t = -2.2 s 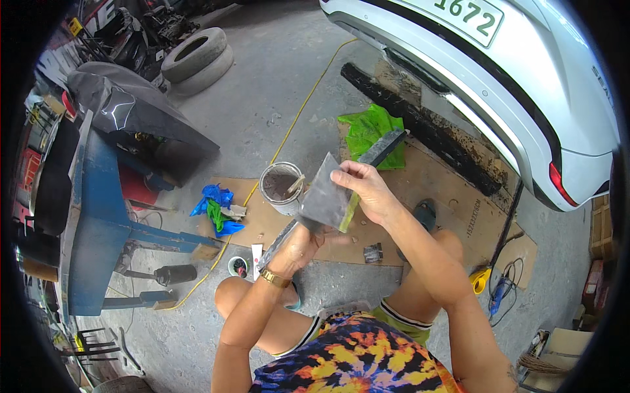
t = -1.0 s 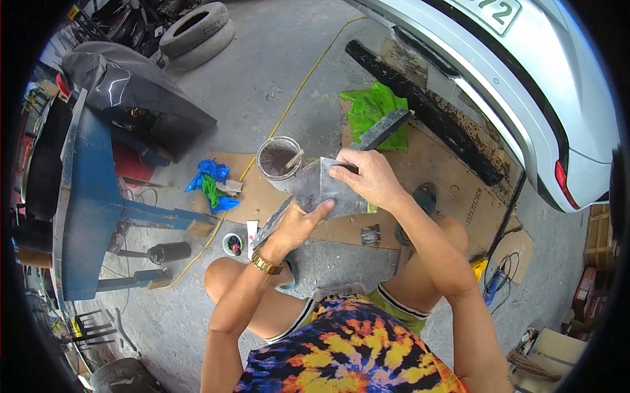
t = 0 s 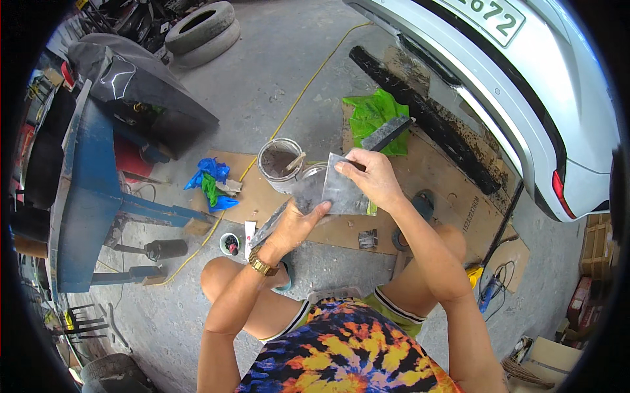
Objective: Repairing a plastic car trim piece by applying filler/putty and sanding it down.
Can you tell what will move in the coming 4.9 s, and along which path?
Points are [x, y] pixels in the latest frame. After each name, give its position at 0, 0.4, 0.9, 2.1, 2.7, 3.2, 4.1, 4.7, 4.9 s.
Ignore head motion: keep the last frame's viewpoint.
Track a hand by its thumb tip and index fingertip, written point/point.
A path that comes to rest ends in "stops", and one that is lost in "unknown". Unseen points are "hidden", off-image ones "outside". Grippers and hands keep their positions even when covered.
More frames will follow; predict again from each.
metal putty scraper with green grip: [346, 189] [342, 214] [352, 185] [365, 236] [401, 230] [383, 253] [345, 272] stops
plain metal putty scraper: [310, 192] [328, 242] [284, 171] [318, 211] [343, 245] [339, 247] [211, 163] hidden hidden
wooden mixing stick: [295, 161] [295, 161] [295, 161] [295, 161] [295, 161] [295, 161] [295, 161] [285, 163] [277, 155]
left hand: [329, 206]/[325, 184] [336, 236]/[340, 221] [281, 170]/[285, 172] [320, 209]/[320, 203] [340, 256]/[340, 248] [324, 254]/[335, 242] [212, 171]/[211, 168] [249, 206]/[250, 202] [257, 206]/[259, 201]
right hand: [340, 168]/[348, 170] [325, 200]/[336, 193] [354, 165]/[353, 172] [377, 237]/[369, 227] [408, 238]/[410, 223] [396, 274]/[392, 262] [320, 188]/[318, 185] [298, 162]/[299, 163] [296, 156]/[297, 156]

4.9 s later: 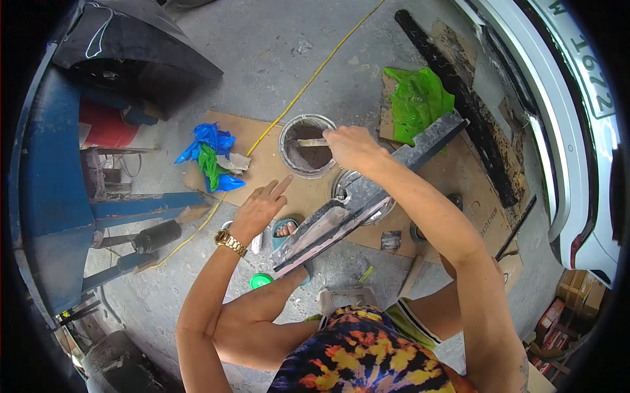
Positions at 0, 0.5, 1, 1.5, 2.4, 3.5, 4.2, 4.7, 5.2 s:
plain metal putty scraper: hidden hidden hidden hidden [296, 193] [273, 211] [264, 214] [244, 166] hidden
wooden mixing stick: [313, 142] [317, 142] [311, 147] [325, 145] [420, 232] [376, 230] [371, 243] [347, 163] [316, 137]
left hand: [279, 206]/[281, 199] [287, 203]/[289, 197] [283, 202]/[283, 201] [284, 200]/[286, 197] [265, 190]/[269, 174] [244, 204]/[248, 197] [240, 206]/[244, 200] [220, 163]/[224, 158] [279, 197]/[284, 191]
right hand: [339, 148]/[338, 147] [331, 150]/[329, 151] [332, 150]/[329, 149] [344, 140]/[346, 140] [485, 272]/[478, 253] [449, 268]/[452, 256] [460, 279]/[464, 270] [407, 173]/[396, 163] [333, 142]/[331, 136]

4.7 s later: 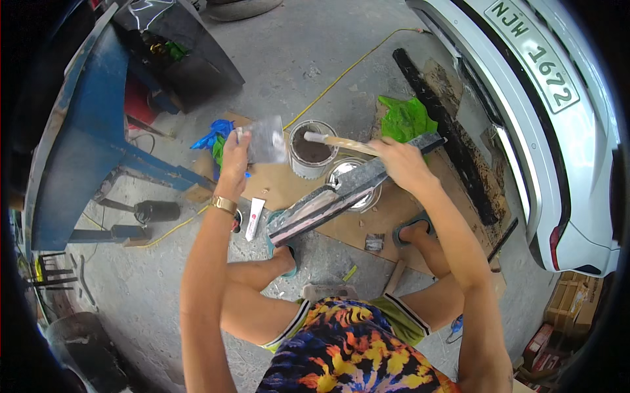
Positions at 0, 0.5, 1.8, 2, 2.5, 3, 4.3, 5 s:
plain metal putty scraper: [264, 141] hidden hidden [275, 170] [283, 156] [300, 187] [289, 195] [277, 188]
wooden mixing stick: [343, 143] [319, 139] [325, 153] [333, 139] [384, 163] [390, 209] [370, 197] [337, 201]
left hand: [247, 134]/[249, 133] [282, 180]/[287, 176] [282, 184]/[285, 183] [274, 169]/[276, 164] [263, 147]/[265, 142] [281, 179]/[286, 173] [269, 184]/[274, 180] [261, 189]/[257, 177]
right hand: [386, 155]/[379, 149] [332, 144]/[331, 141] [341, 152]/[343, 156] [355, 140]/[358, 141] [451, 200]/[453, 180] [451, 241]/[454, 220] [430, 231]/[433, 216] [379, 250]/[383, 236]

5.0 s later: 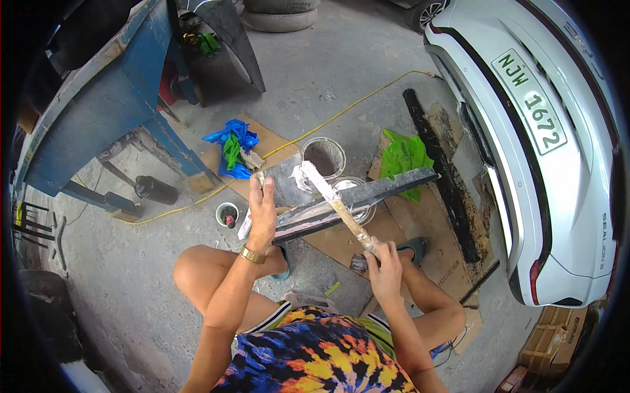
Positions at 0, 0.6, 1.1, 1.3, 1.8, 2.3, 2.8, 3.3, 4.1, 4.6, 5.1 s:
plain metal putty scraper: [285, 183] [286, 182] [288, 183] [293, 180] [279, 180] [279, 172] [288, 177] [290, 180] [295, 190] [296, 198] [281, 171]
wooden mixing stick: [338, 205] [342, 209] [338, 212] [337, 210] [333, 168] [358, 213] [348, 222] [332, 222] [366, 203] [357, 209] [353, 167]
left hand: [272, 179]/[268, 170] [279, 183]/[274, 176] [283, 185]/[279, 176] [284, 185]/[280, 175] [261, 175]/[263, 165] [262, 167]/[260, 161] [276, 172]/[272, 167] [287, 183]/[281, 173] [282, 179]/[282, 173] [283, 184]/[287, 180] [260, 171]/[264, 164]
right hand: [370, 255]/[376, 242] [369, 256]/[377, 244] [368, 254]/[374, 243] [363, 246]/[368, 236] [357, 177]/[360, 175] [394, 244]/[384, 244] [396, 260]/[385, 260] [366, 261]/[362, 264] [398, 249]/[389, 243] [396, 247]/[397, 234] [384, 187]/[386, 174]

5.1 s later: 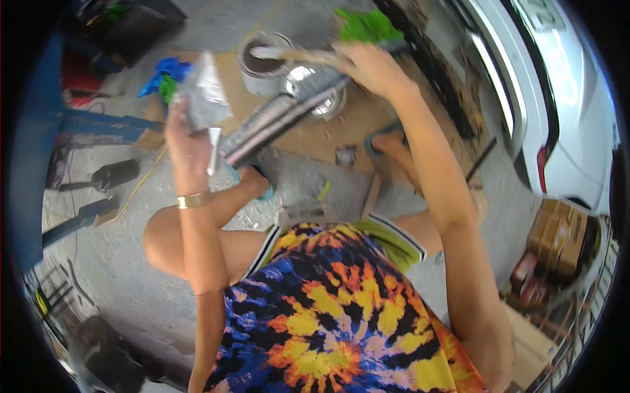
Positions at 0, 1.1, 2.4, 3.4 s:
metal putty scraper with green grip: [318, 189] [312, 201] [375, 161] [361, 179]
plain metal putty scraper: [204, 93] [207, 98] [303, 117] [292, 150]
wooden mixing stick: [298, 56] [282, 53] stops
left hand: [178, 105]/[183, 95] [188, 98]/[197, 86] [285, 107]/[285, 100] [272, 146]/[274, 133]
right hand: [339, 66]/[337, 50] [316, 196]/[327, 184] [379, 177]/[378, 153] [366, 201]/[355, 182]

